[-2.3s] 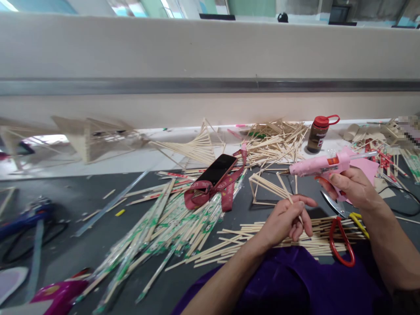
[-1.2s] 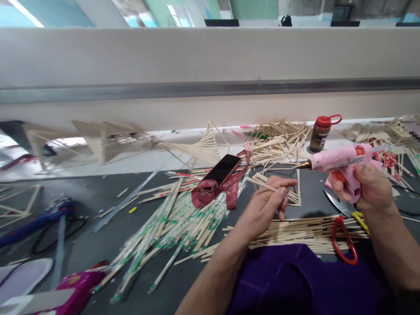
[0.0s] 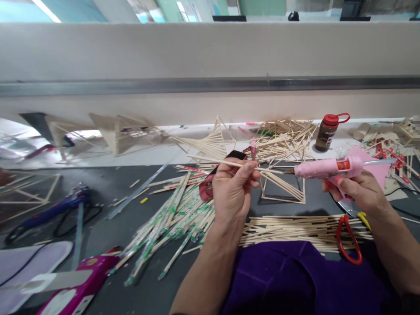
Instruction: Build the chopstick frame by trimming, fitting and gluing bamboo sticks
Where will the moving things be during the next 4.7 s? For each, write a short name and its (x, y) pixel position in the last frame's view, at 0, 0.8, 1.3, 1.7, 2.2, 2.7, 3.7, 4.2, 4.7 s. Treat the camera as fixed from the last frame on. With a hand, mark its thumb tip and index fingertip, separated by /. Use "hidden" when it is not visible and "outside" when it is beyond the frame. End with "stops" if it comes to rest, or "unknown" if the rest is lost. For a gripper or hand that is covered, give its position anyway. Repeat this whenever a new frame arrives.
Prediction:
pink hot glue gun: (335, 169) (330, 170) (328, 170) (327, 170) (326, 170) (325, 169) (365, 161) (379, 159) (375, 166)
single bamboo stick: (236, 164) (237, 165) (234, 165) (238, 166) (238, 166) (234, 164) (252, 164) (254, 165) (267, 169)
left hand: (257, 162)/(244, 168) (259, 163)/(246, 168) (256, 162)/(245, 166) (258, 163)/(245, 166) (260, 164)/(247, 167) (256, 162)/(243, 167) (285, 170)/(263, 171) (285, 172)/(266, 172) (286, 173)/(275, 175)
right hand: (335, 181)/(326, 193) (332, 183)/(333, 198) (329, 182)/(330, 194) (328, 183)/(327, 194) (327, 183)/(327, 194) (325, 180)/(321, 188) (374, 171)/(369, 165) (381, 170)/(379, 166) unknown

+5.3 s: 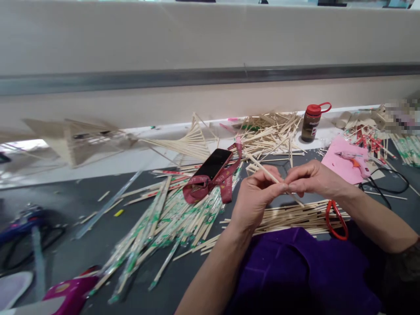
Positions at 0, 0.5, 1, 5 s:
single bamboo stick: (277, 181) (277, 149) (272, 158) (259, 171)
left hand: (291, 186)/(283, 186) (273, 188)/(266, 182) (233, 175)/(226, 170) (242, 178)/(235, 162)
right hand: (286, 191)/(285, 193) (289, 163)/(289, 166) (285, 162)/(282, 166) (277, 174)/(271, 180)

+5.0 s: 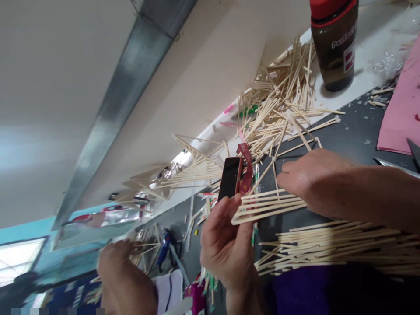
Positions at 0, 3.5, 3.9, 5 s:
single bamboo stick: (269, 193) (282, 191) (280, 191) (285, 189)
left hand: (249, 210)/(222, 202) (258, 203)/(237, 199) (259, 204)/(238, 201) (259, 203)/(240, 191)

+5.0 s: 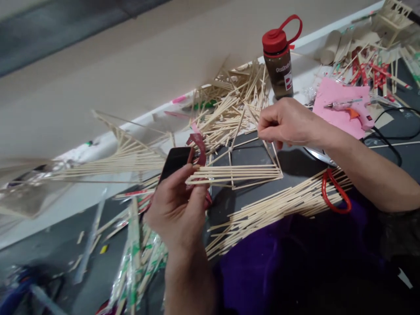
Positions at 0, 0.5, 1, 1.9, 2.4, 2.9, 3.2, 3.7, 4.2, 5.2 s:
right hand: (265, 138)/(267, 144) (277, 164)/(274, 166) (277, 166)/(277, 171) (278, 167)/(281, 172) (277, 167)/(281, 173) stops

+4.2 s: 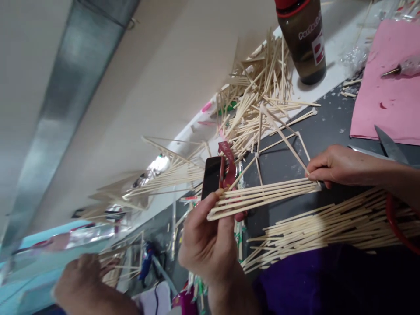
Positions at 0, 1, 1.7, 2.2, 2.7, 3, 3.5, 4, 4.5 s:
left hand: (230, 206)/(212, 198) (236, 203)/(212, 194) (235, 205)/(210, 196) (239, 202)/(206, 194) (232, 206)/(205, 195) (232, 207)/(205, 192) (233, 209)/(206, 191) (235, 206)/(207, 190) (237, 208)/(209, 188)
right hand: (311, 179)/(322, 186) (312, 178)/(319, 184) (313, 176)/(323, 183) (319, 175)/(318, 183) (318, 181)/(319, 187) (319, 182)/(319, 187) (317, 184)/(318, 187) (316, 177)/(325, 186) (320, 177)/(321, 185)

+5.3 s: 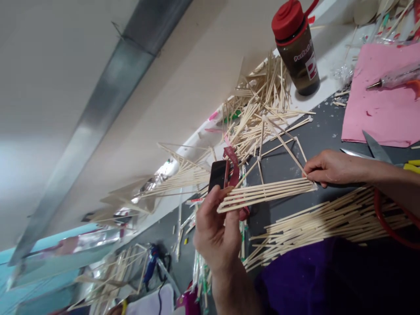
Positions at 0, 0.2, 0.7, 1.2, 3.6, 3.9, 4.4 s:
single bamboo stick: (266, 184) (267, 184) (266, 184) (268, 182) (267, 192) (265, 184) (266, 179)
right hand: (311, 179)/(320, 184) (312, 179)/(319, 184) (312, 179)/(318, 185) (313, 177)/(317, 184) (300, 186)/(303, 192) (300, 176)/(308, 184) (301, 173)/(307, 177)

